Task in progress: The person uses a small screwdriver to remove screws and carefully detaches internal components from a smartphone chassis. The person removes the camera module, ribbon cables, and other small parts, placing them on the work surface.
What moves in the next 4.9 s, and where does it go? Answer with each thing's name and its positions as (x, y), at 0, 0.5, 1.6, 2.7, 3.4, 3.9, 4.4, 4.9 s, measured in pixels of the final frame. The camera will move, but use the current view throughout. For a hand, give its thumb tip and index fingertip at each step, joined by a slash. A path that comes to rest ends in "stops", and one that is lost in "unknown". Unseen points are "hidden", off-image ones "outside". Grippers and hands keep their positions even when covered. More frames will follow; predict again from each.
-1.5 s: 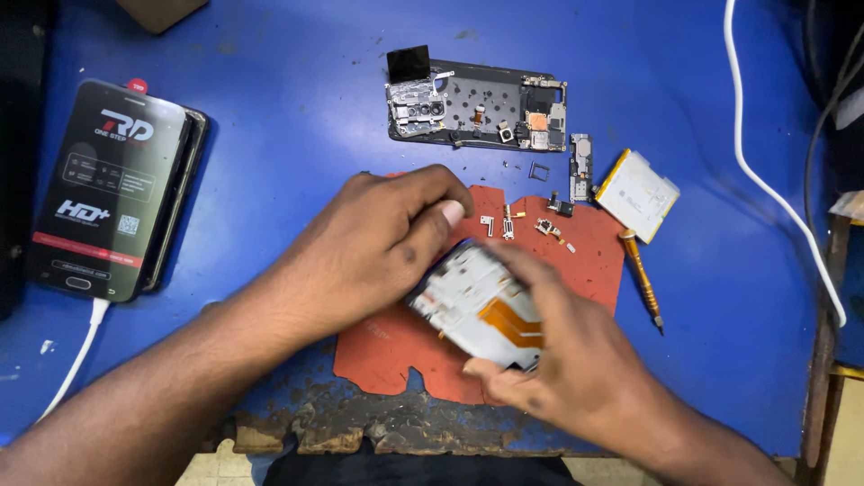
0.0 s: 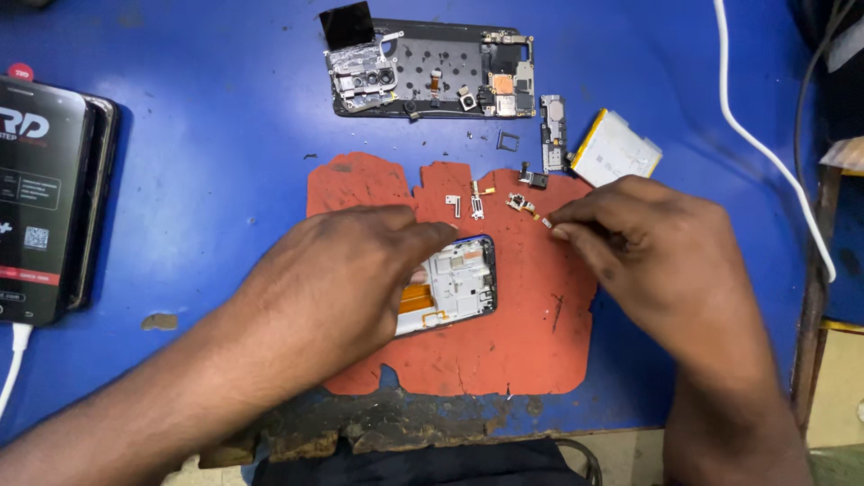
phone chassis with orange ribbon cable: (429, 288) (444, 281) (445, 283) (448, 280) (450, 277) (408, 288) stops
small gold screwdriver: (614, 233) (614, 233) (614, 233) (614, 233) (614, 233) (666, 212) (566, 206) (574, 206)
tiny silver piece: (547, 223) hidden (478, 255) hidden hidden hidden hidden hidden
left hand: (386, 278)/(447, 233) (433, 314)/(443, 239) (427, 320)/(439, 242) (431, 328)/(441, 238) (427, 324)/(447, 235) (418, 274)/(417, 220) (358, 199)/(352, 202) (364, 226)/(365, 220)
right hand: (559, 227)/(563, 209) (548, 227)/(567, 223) (505, 277)/(487, 254) (562, 237)/(543, 218) (635, 226)/(656, 204) (651, 218)/(674, 160) (631, 203)/(664, 192) (568, 207)/(569, 197)

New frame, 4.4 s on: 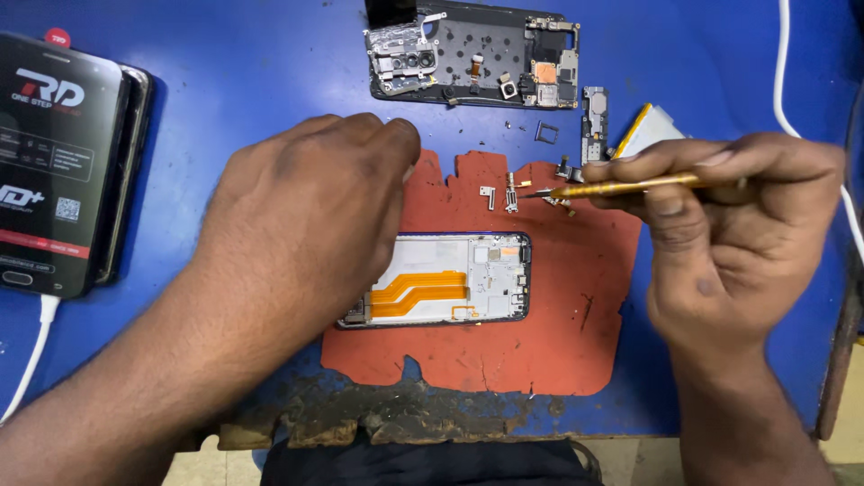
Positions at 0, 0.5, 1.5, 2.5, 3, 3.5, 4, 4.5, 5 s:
small gold screwdriver: (614, 188) (615, 190) (591, 206) (612, 203) (653, 158) (606, 172) (630, 180) (594, 153) (601, 140)
small black and silver phone module: (570, 170) (570, 170) (570, 170) (570, 170) (570, 170) (565, 160) (552, 131) (548, 126) (547, 125)
square metal component with short flex cable: (559, 203) (559, 203) (541, 191) stops
left hand: (392, 173)/(386, 176) (396, 202)/(396, 195) (400, 218)/(416, 204) (405, 216)/(414, 210) stops
right hand: (682, 189)/(719, 178) (605, 192)/(608, 182) (554, 190)/(564, 175) (572, 177)/(585, 167) (636, 153)/(630, 140) (579, 174)/(583, 148) (585, 166)/(599, 161) (566, 138)/(570, 112) (561, 143)/(571, 116)

